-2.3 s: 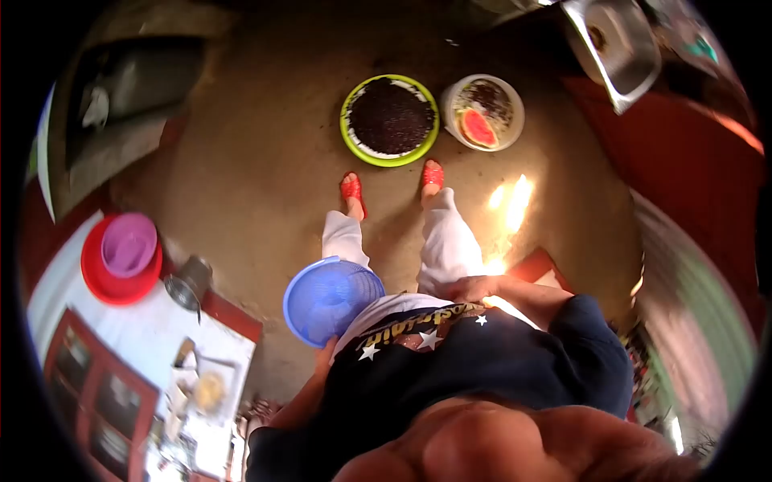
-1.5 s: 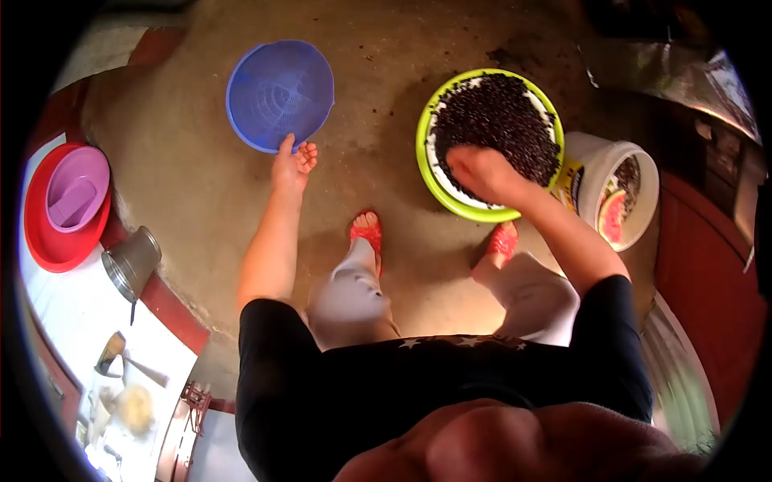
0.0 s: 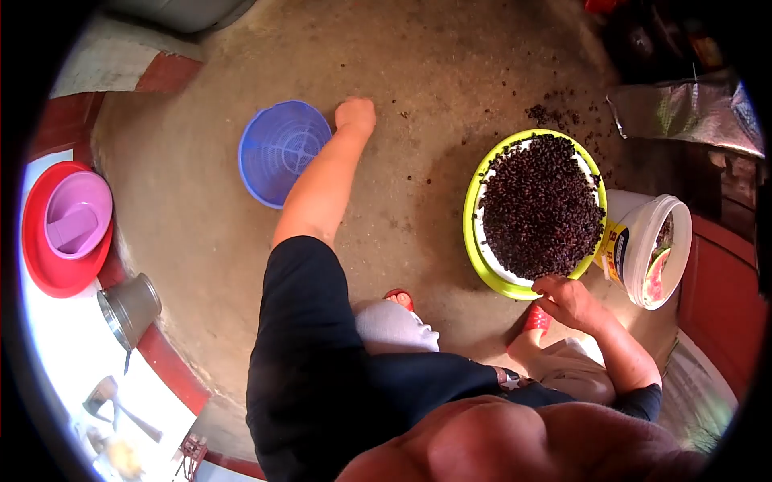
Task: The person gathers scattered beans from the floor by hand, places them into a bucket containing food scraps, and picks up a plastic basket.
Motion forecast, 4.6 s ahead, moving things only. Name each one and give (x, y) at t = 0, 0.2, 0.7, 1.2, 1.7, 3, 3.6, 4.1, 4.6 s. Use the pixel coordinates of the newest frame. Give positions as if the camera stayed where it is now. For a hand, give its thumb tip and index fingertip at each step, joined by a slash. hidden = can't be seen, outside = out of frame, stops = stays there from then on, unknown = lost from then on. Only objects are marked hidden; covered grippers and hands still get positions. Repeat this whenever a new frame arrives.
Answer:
left hand: (362, 110)/(361, 110) (358, 102)/(360, 100) (389, 97)/(393, 92) (393, 105)/(397, 97) (403, 116)/(406, 111) (429, 183)/(434, 180) (319, 138)/(317, 131) (483, 226)/(487, 224) (454, 214)/(456, 208)
right hand: (542, 303)/(540, 290) (543, 299)/(541, 285) (544, 299)/(540, 284) (545, 305)/(542, 290) (541, 305)/(537, 289) (533, 312)/(530, 298) (540, 308)/(538, 296) (528, 327)/(530, 320) (481, 242)/(478, 228)

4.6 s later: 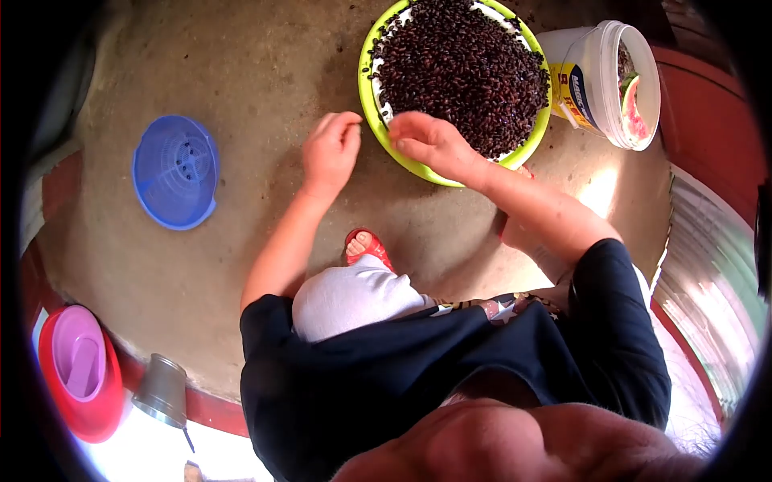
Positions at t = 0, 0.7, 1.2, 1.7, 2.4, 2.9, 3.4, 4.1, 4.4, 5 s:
left hand: (355, 127)/(354, 120) (383, 122)/(380, 113) (403, 116)/(402, 97) (429, 81)/(389, 28) (453, 52)/outside (478, 57)/(478, 15) (496, 56)/(492, 16) (438, 60)/(418, 9) (435, 55)/(420, 9) (465, 76)/(475, 60)
right hand: (398, 143)/(389, 128) (493, 203)/(489, 201) (521, 170)/(517, 162) (544, 124)/(539, 117) (568, 97)/(566, 87) (546, 73)/(544, 56) (526, 52)/(518, 36) (559, 87)/(554, 73) (578, 107)/(574, 98) (557, 111)/(553, 108)

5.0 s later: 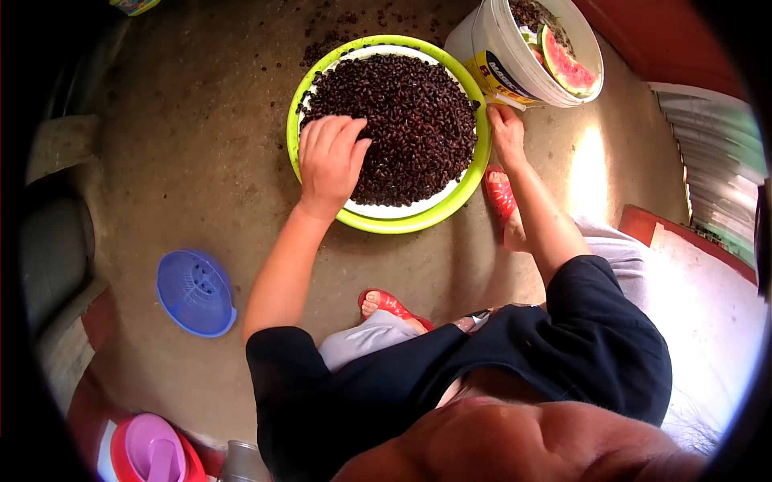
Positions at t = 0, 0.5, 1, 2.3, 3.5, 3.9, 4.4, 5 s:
green basin of dark beans: (388, 134) (388, 134) (387, 127) (354, 165) (338, 144) stops
white bucket of food scraps: (527, 51) (527, 51) (527, 51) (527, 51) (527, 51) outside outside outside
left hand: (365, 140)/(364, 122) (364, 101)/(366, 96) (444, 399)/(467, 388) (287, 227)/(285, 221) (284, 268)/(287, 267) (226, 96)/(225, 102) (307, 77)/(307, 80) (320, 43)/(319, 47)
right hand: (490, 106)/(488, 105) (489, 111)/(486, 109) (489, 110)/(485, 106) (411, 97)/(412, 107) (548, 19)/(547, 30) (524, 15)/(515, 15) (540, 14)/(534, 11) (537, 55)/(539, 61)

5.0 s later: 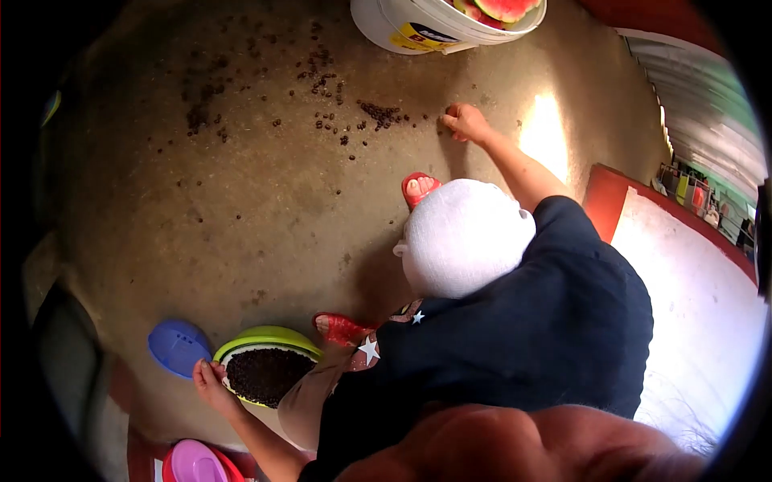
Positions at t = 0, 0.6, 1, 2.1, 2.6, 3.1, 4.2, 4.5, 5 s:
left hand: (201, 363)/(202, 359) (301, 329)/(300, 320) (395, 275)/(389, 272) (235, 220)/(227, 217) (310, 165)/(304, 146) (289, 224)/(280, 211) (275, 193)/(235, 183) (278, 196)/(234, 182) (279, 198)/(234, 183)
right hand: (442, 119)/(448, 121) (437, 123)/(441, 123) (394, 187)/(386, 189) (341, 137)/(330, 140) (321, 16)/(317, 4) (319, 14)/(319, 3) (250, 31)/(243, 30) (229, 14)/(223, 10) (264, 28)/(256, 25)

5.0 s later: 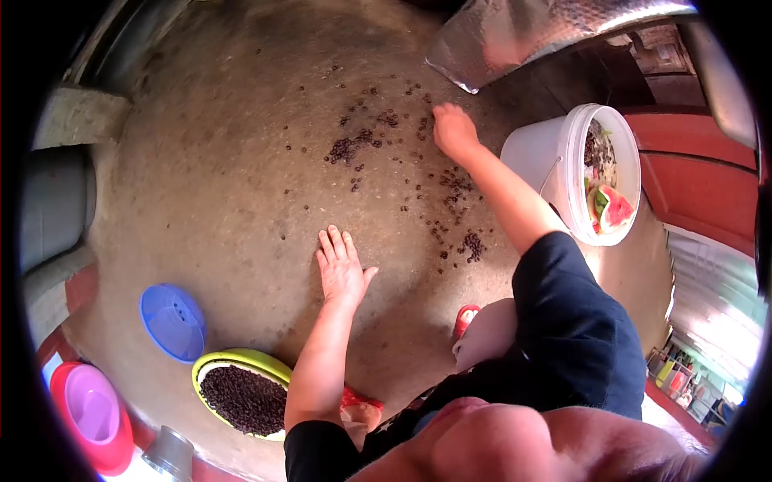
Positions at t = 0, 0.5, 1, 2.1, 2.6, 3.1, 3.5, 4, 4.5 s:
bunch of loose dark beans: (352, 142) (352, 142) (352, 142) (347, 149) (346, 158) (405, 148) (405, 148) (405, 148) (393, 166)
left hand: (373, 270)/(343, 232) (373, 271)/(343, 232) (372, 271)/(343, 233) (372, 270)/(343, 232) (370, 272)/(343, 234) (371, 272)/(343, 234) (370, 272)/(342, 235) (319, 257)/(288, 240) (402, 214)/(382, 189)
right hand: (443, 122)/(437, 114) (423, 138)/(413, 125) (392, 117)/(381, 105) (340, 136)/(326, 123) (281, 147)/(271, 137) (309, 209)/(294, 203) (382, 207)/(366, 202) (348, 206)/(338, 201) (408, 178)/(400, 160)

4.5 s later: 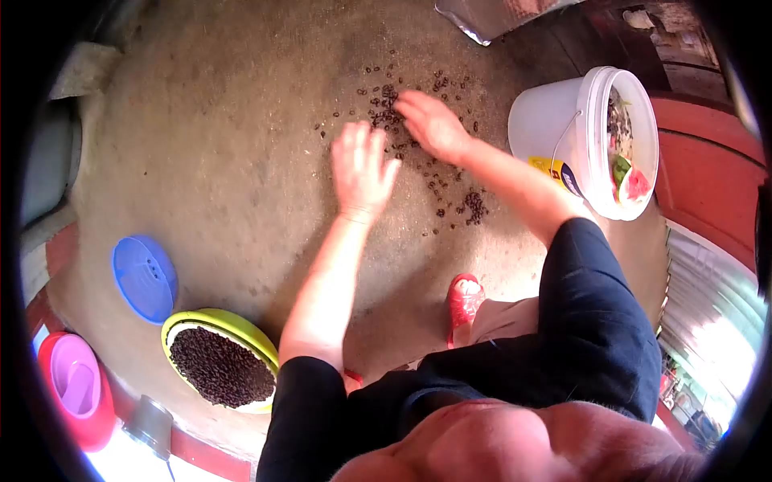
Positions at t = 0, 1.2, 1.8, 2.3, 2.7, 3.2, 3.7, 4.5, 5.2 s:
bunch of loose dark beans: (391, 111) (418, 116) (411, 118) (405, 119) (422, 132) (422, 132) (426, 137) (396, 146) (615, 120)
left hand: (396, 159)/(376, 128) (424, 168)/(420, 130) (404, 247)/(401, 220) (412, 126)/(394, 89) (379, 170)/(381, 138) (441, 253)/(451, 243) (422, 162)/(426, 145) (398, 156)/(402, 139) (628, 133)/(635, 111)
right hand: (406, 122)/(399, 101) (492, 74)/(505, 60) (463, 91)/(462, 77) (428, 129)/(420, 109) (495, 228)/(500, 213) (486, 203)/(489, 204) (444, 161)/(443, 162) (407, 156)/(410, 143) (650, 158)/(653, 138)

